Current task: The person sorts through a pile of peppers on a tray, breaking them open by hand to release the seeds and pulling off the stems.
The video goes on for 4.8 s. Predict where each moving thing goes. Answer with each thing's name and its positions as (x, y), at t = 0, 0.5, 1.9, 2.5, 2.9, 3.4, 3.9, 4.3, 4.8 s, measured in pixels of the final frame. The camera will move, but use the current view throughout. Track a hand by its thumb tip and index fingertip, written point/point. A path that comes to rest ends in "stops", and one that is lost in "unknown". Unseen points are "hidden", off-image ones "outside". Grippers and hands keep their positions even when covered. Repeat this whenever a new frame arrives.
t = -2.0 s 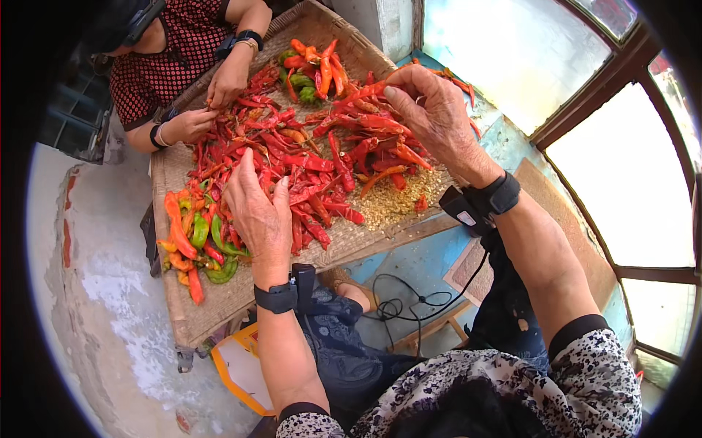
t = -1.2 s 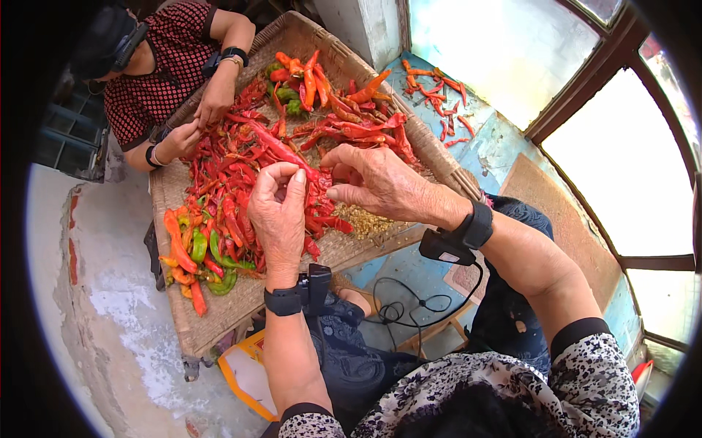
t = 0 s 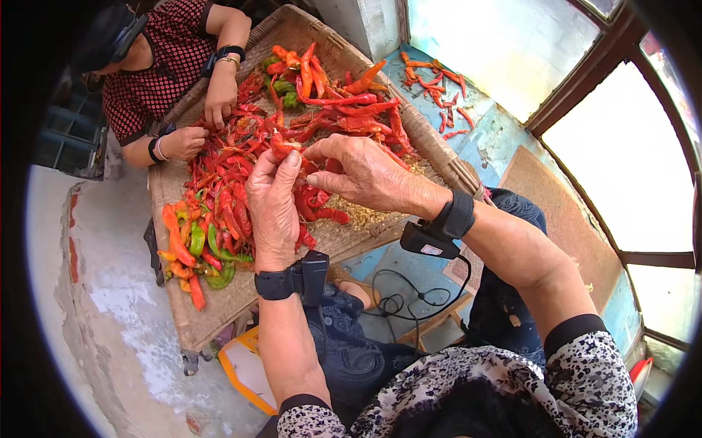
small red pepper: (285, 146) (338, 82) (335, 95) hidden hidden hidden hidden hidden hidden
tapered red pepper: hidden hidden hidden hidden hidden (287, 168) (307, 172) (299, 127) (334, 100)
smooth red pepper: hidden hidden hidden hidden hidden hidden (276, 164) (284, 171) (292, 170)
left hand: (293, 149)/(294, 142) (294, 170)/(285, 159) (285, 167)/(283, 161) (308, 175)/(302, 164) (308, 184)/(305, 172) (290, 158)/(285, 141) (294, 161)/(293, 152) (286, 164)/(287, 152) (307, 163)/(306, 155)
right hand: (314, 169)/(315, 155) (348, 101)/(353, 95) (319, 149)/(315, 127) (334, 112)/(339, 102) (342, 149)/(344, 143) (316, 183)/(318, 171) (339, 184)/(339, 172) (342, 132)/(344, 126) (327, 177)/(330, 162)

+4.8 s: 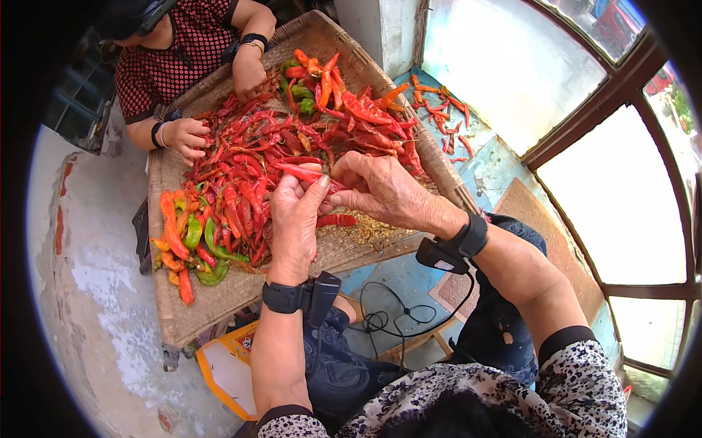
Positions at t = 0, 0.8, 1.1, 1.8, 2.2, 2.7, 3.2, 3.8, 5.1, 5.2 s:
smooth red pepper: (306, 175) (368, 94) (373, 99) (373, 99) hidden hidden hidden hidden hidden hidden
wrinkled red pepper: hidden hidden (315, 183) (332, 177) (360, 94) (358, 105) (355, 100) hidden hidden hidden
left hand: (320, 171)/(319, 163) (313, 208)/(322, 188) (301, 187)/(300, 169) (304, 187)/(309, 170) (303, 180)/(305, 174) (309, 176)/(307, 174) (312, 176)/(309, 176) (322, 182)/(318, 182) (322, 212)/(322, 198) (325, 212)/(324, 200)
right hand: (339, 188)/(344, 173) (367, 134)/(364, 122) (357, 162)/(355, 152) (351, 168)/(351, 166) (371, 95)/(373, 93) (375, 129)/(375, 122) (359, 126)/(357, 108) (383, 108)/(382, 105) (346, 203)/(338, 188) (343, 207)/(341, 196)

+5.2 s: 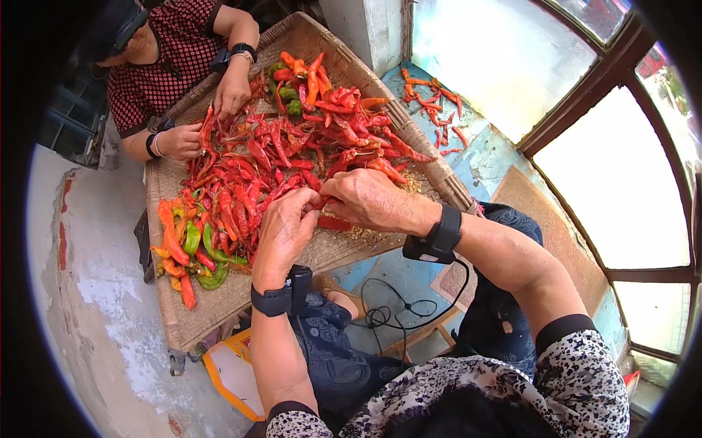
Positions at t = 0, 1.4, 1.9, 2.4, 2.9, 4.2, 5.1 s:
broad flat red pepper: hidden hidden (328, 177) (330, 94) (324, 110) (359, 133) (359, 133)
yellow-orange pepper: hidden hidden hidden hidden hidden (318, 180) (368, 156)
left hand: (316, 211)/(314, 199) (320, 195)/(324, 183) (321, 172)/(318, 170) (304, 166)/(305, 158) (318, 170)/(315, 164) (301, 167)/(293, 147) (319, 219)/(325, 209)
right hand: (334, 205)/(331, 194) (371, 125)/(379, 120) (333, 194)/(334, 175) (347, 116)/(351, 106) (344, 123)/(344, 138) (329, 187)/(333, 177) (388, 129)/(395, 121)

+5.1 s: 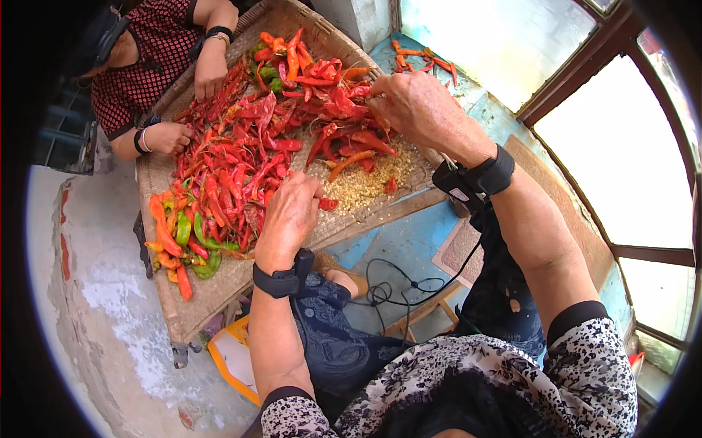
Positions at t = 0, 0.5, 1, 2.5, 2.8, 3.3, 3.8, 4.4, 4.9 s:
yellow-orange pepper: (353, 125) (380, 112) stops
short red pepper: (326, 204) (303, 146) (352, 97) hidden hidden hidden hidden hidden hidden
pointed red pepper: hidden hidden hidden (339, 131) (382, 149) (386, 150) stops
stubby red pepper: hidden hidden hidden hidden (297, 184) (304, 165) (320, 78) (328, 74) hidden
left hand: (310, 197)/(315, 186) (300, 153)/(301, 147) (291, 178)/(280, 154) (280, 144)/(282, 133) (292, 193)/(288, 174) (285, 166)/(287, 159) (252, 150)/(254, 143) (267, 138)/(272, 112) (225, 146)/(219, 139)
right hand: (374, 96)/(381, 88) (317, 158)/(322, 150) (368, 101)/(379, 95) (338, 135)/(338, 126) (354, 101)/(357, 88) (317, 178)/(305, 149) (331, 86)/(341, 72) (339, 84)/(343, 68) (331, 115)/(328, 104)

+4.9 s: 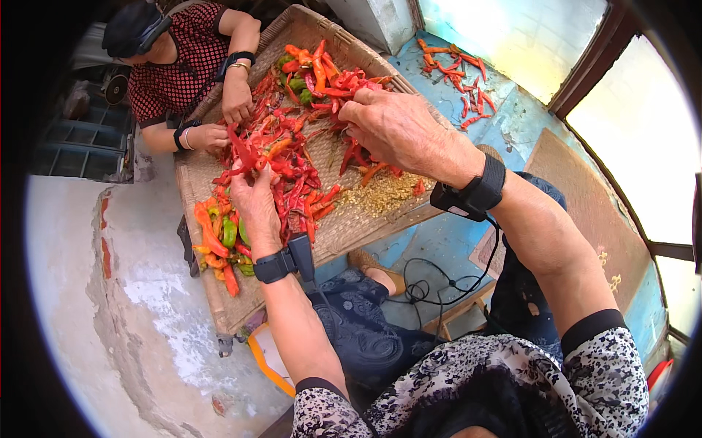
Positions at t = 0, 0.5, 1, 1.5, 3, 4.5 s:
small orange pepper: (278, 148) (329, 169) (345, 114) (356, 86) hidden hidden
long curved red pepper: (242, 150) (290, 172) (299, 164) (323, 151) (334, 99) hidden
crinkled red pepper: hidden hidden hidden hidden (290, 147) (307, 103)
left hand: (264, 158)/(258, 152) (301, 170)/(307, 161) (305, 167)/(315, 170) (326, 162)/(334, 163) (307, 165)/(313, 155) (311, 172)/(305, 157)
right hand: (359, 126)/(356, 117) (347, 171)/(336, 151) (365, 108)/(372, 104) (378, 82)/(387, 80) (330, 157)/(332, 134) (320, 127)/(325, 123)

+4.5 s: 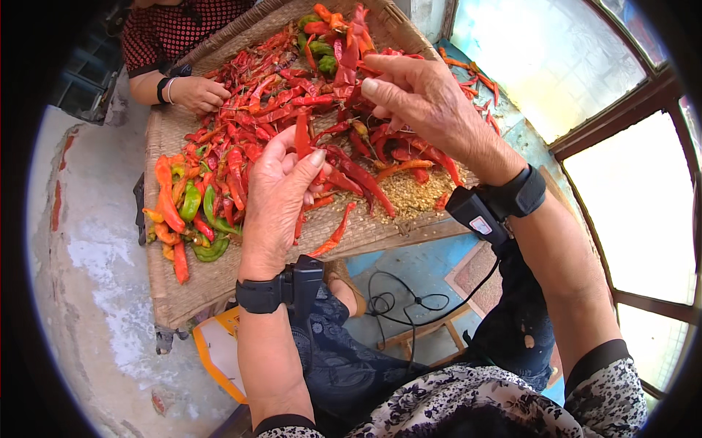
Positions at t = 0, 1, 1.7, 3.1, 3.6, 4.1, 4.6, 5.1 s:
crinkled red pepper: (350, 57) (386, 74) hidden hidden hidden hidden hidden hidden
orange-red pepper: hidden hidden (333, 207) hidden (280, 152) (327, 158) (345, 74) (358, 69)
left hand: (320, 146)/(312, 127) (322, 168)/(329, 153) (291, 138)/(290, 128) (342, 208)/(338, 198) (262, 142)/(267, 144) (315, 149)/(320, 145) (307, 158)/(311, 143) (319, 137)/(321, 127)
right hand: (358, 90)/(356, 91) (382, 126)/(375, 116) (347, 127)/(353, 116) (366, 193)/(365, 180) (362, 185)/(363, 179) (343, 176)/(344, 161) (362, 99)/(362, 71) (339, 162)/(335, 130)

